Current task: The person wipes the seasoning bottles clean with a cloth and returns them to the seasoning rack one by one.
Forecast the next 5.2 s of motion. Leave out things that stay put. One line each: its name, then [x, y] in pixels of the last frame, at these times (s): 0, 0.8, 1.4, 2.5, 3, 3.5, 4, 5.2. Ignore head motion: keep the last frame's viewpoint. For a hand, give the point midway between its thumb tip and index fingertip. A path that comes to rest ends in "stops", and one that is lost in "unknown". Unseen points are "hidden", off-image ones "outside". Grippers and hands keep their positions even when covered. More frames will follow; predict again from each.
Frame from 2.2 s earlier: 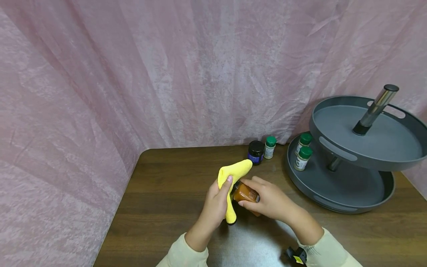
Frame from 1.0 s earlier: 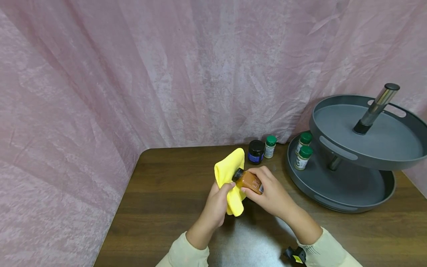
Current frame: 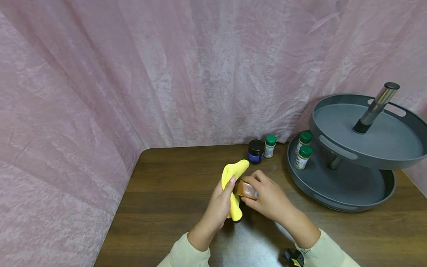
yellow cleaning cloth: [234, 186] [226, 181] [232, 182] [229, 183] [225, 178] [229, 182] stops
orange spice bottle with black cap: [246, 191] [243, 187] [250, 179] [243, 190] [245, 183] [250, 180] [241, 187] [242, 186]
left hand: [234, 175] [224, 170] [232, 174] [229, 172] [228, 173] [229, 175] [232, 176] [234, 177]
right hand: [240, 189] [236, 186] [244, 177] [235, 189] [238, 183] [247, 174] [238, 181] [237, 181]

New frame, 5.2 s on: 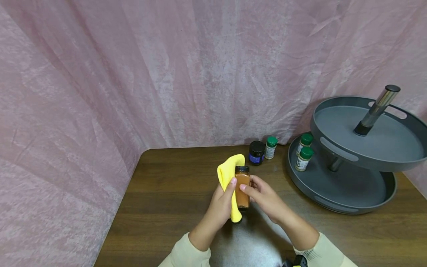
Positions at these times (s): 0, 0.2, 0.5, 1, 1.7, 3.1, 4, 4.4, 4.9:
yellow cleaning cloth: [231, 183] [229, 183] [231, 184] [236, 185] [229, 183] [222, 181] [236, 186] [227, 183] [224, 182]
orange spice bottle with black cap: [243, 187] [241, 188] [243, 181] [249, 174] [240, 186] [234, 187] [247, 177] [238, 186] [235, 185]
left hand: [235, 178] [233, 176] [237, 178] [241, 180] [234, 176] [222, 170] [237, 173] [231, 173] [228, 172]
right hand: [238, 182] [237, 184] [241, 178] [246, 172] [238, 182] [234, 182] [245, 173] [236, 182] [235, 182]

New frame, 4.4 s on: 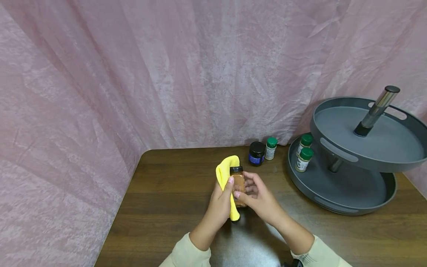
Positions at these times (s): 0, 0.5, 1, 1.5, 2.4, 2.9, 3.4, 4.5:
yellow cleaning cloth: [228, 184] [224, 183] [234, 185] [227, 183] [234, 188] [225, 182] [218, 180] [234, 186]
orange spice bottle with black cap: [238, 186] [235, 186] [246, 174] [237, 184] [246, 171] [238, 182] [230, 188] [246, 176]
left hand: [231, 174] [228, 173] [238, 175] [230, 174] [238, 179] [227, 172] [216, 168] [235, 172]
right hand: [236, 182] [235, 182] [246, 172] [236, 182] [249, 171] [238, 180] [230, 186] [244, 174]

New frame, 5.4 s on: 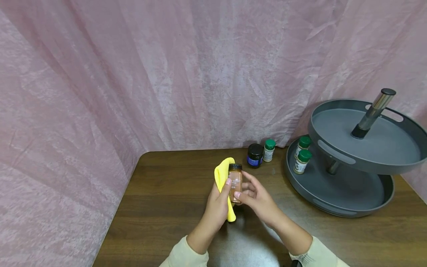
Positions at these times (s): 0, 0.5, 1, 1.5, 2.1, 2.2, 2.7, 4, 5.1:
orange spice bottle with black cap: [236, 184] [242, 176] [232, 189] [243, 176] [238, 181] [235, 184] [231, 187] [234, 185] [231, 186]
left hand: [229, 176] [234, 178] [224, 174] [235, 180] [229, 176] [225, 175] [222, 173] [227, 175] [221, 173]
right hand: [236, 181] [242, 176] [231, 186] [243, 176] [237, 178] [234, 181] stops

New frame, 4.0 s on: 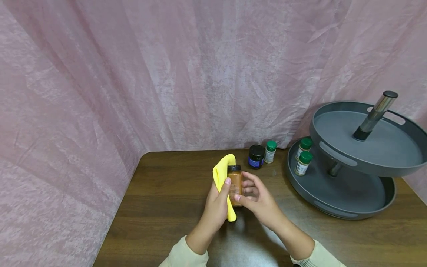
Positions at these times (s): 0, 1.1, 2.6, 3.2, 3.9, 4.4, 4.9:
yellow cleaning cloth: [223, 183] [220, 183] [224, 184] [233, 189] [223, 185] [224, 185] [233, 190]
orange spice bottle with black cap: [236, 185] [232, 187] [234, 190] [245, 177] [235, 190] [236, 192] [245, 183]
right hand: [236, 184] [235, 185] [235, 185] [247, 174] [233, 187] [234, 186] [243, 179]

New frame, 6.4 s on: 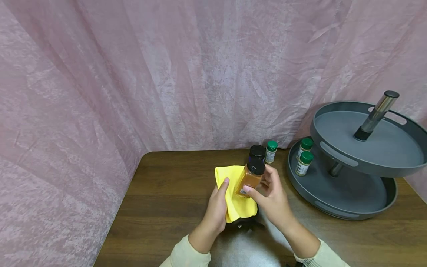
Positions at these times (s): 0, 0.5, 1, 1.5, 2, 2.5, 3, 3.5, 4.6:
orange spice bottle with black cap: [252, 178] [243, 185] [251, 179] [252, 178] [247, 186] [253, 179] [254, 177] [248, 184] hidden
right hand: [249, 176] [240, 182] [247, 177] [250, 178] [241, 184] [247, 178] [250, 175] [242, 181] unknown

